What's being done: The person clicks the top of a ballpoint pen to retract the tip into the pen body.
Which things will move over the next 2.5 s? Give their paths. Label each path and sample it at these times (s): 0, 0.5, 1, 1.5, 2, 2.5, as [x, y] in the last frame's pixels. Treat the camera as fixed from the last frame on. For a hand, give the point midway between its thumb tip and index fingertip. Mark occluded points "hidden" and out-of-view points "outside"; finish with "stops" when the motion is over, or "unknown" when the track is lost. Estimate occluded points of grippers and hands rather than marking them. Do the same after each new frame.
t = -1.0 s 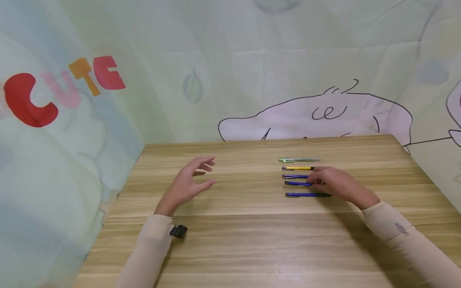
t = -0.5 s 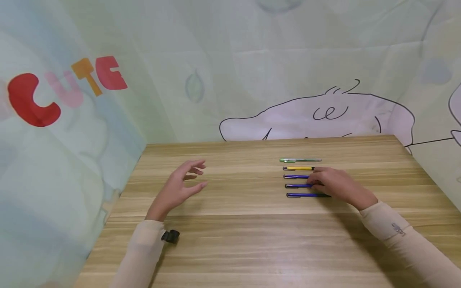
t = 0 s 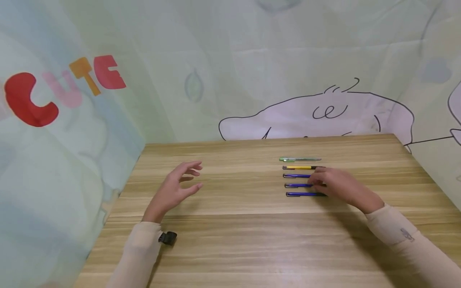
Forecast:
blue ballpoint pen with black grip: [308, 194] [308, 194] [308, 193] [304, 188] [299, 186] [291, 181]
left hand: [195, 173] [204, 169] [222, 166] [240, 164] [252, 163] [265, 162]
right hand: [301, 187] [300, 195] [302, 194] [299, 191] [291, 188] [280, 184]

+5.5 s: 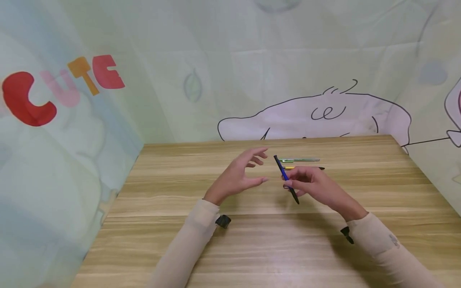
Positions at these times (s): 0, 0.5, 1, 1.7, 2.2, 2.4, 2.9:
blue ballpoint pen with black grip: [287, 179] [295, 188] [304, 197] [309, 202] stops
left hand: [259, 163] [235, 165] [216, 167] [200, 170] [201, 170] [204, 170] [220, 167]
right hand: [276, 181] [286, 190] [296, 198] [300, 200] [298, 199] [298, 200] [297, 193]

